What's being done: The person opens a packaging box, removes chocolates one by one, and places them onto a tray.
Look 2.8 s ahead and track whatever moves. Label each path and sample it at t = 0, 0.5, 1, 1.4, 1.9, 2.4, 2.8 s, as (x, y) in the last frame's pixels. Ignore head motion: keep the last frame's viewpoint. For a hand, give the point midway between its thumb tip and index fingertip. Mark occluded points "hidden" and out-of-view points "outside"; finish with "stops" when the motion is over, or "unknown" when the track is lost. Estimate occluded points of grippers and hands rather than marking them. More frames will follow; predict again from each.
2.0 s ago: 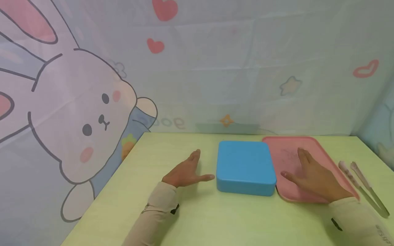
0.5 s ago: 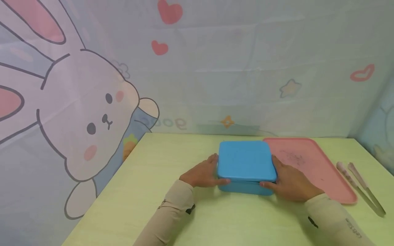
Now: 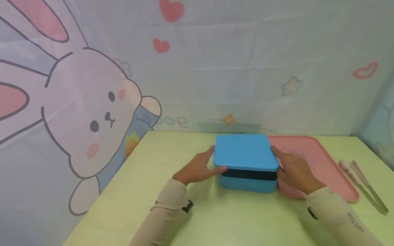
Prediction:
blue square box lid: (246, 152) (224, 137) (193, 159) (183, 168) (185, 175) stops
left hand: (217, 154) (189, 136) (165, 153) (158, 164) (161, 169) (162, 170) (179, 158)
right hand: (268, 153) (241, 151) (215, 154) (200, 172) (198, 185) (201, 190) (210, 186)

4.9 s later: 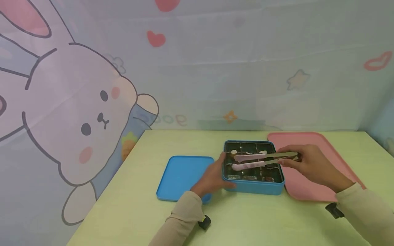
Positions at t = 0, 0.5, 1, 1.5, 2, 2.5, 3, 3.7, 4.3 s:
pink-tipped metal tongs: (263, 161) (250, 163) (246, 167) (246, 167) (250, 158) (282, 133) (303, 142) (296, 143) (282, 133)
small white chocolate piece: hidden hidden hidden hidden hidden (260, 144) (284, 145) stops
right hand: (272, 157) (253, 157) (246, 160) (246, 161) (254, 154) (286, 132) (301, 140) (297, 142) (284, 133)

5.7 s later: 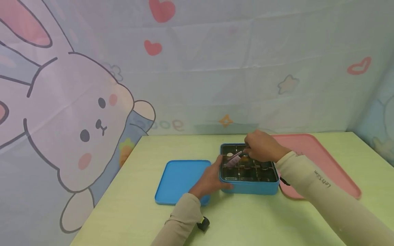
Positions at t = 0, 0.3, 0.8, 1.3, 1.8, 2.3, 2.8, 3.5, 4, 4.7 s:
pink-tipped metal tongs: (238, 157) (239, 157) (234, 159) (235, 161) (241, 158) (248, 151) (287, 136) (309, 145) (309, 147) (304, 136)
right hand: (243, 152) (242, 151) (237, 152) (241, 155) (243, 154) (253, 149) (290, 136) (310, 145) (311, 146) (303, 136)

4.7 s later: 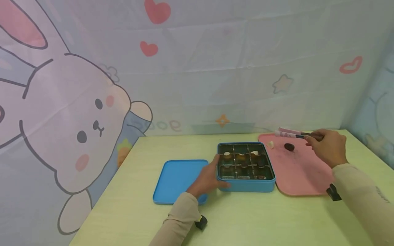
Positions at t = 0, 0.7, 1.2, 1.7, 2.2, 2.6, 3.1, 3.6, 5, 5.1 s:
pink-tipped metal tongs: (299, 135) (247, 139) (230, 149) (227, 150) (227, 149) (226, 151) (227, 150) (227, 151) (258, 135) (263, 134)
round white chocolate: (227, 154) (227, 154) (227, 153) (228, 153) (228, 153) hidden hidden hidden (244, 144) (247, 143)
right hand: (298, 135) (250, 138) (234, 146) (229, 146) (231, 144) (226, 147) (226, 148) (226, 148) (261, 134) (266, 133)

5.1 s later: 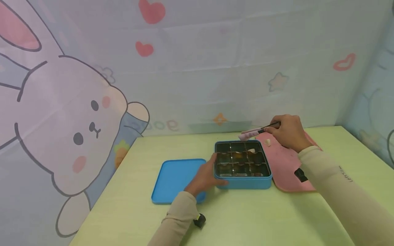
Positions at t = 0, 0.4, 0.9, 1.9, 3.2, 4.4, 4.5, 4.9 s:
pink-tipped metal tongs: (259, 131) (288, 130) (323, 141) (316, 132) (259, 163) (253, 162) (253, 157) (280, 134)
round white chocolate: (243, 140) (272, 136) (304, 143) (301, 145) stops
brown rectangular chocolate: hidden hidden hidden hidden hidden hidden (238, 169) (260, 142)
right hand: (262, 130) (290, 129) (323, 140) (317, 133) (262, 158) (256, 156) (258, 153) (284, 136)

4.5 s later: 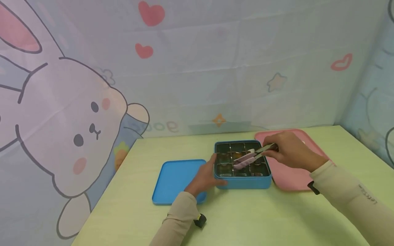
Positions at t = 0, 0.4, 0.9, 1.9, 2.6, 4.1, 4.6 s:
pink-tipped metal tongs: (253, 156) (279, 133) (292, 145) (283, 142) (250, 155) (241, 155) (240, 158)
brown rectangular chocolate: (238, 169) (259, 142) (277, 150) (271, 153) hidden hidden hidden
right hand: (258, 152) (283, 135) (292, 143) (286, 142) (254, 151) (246, 151) (241, 152)

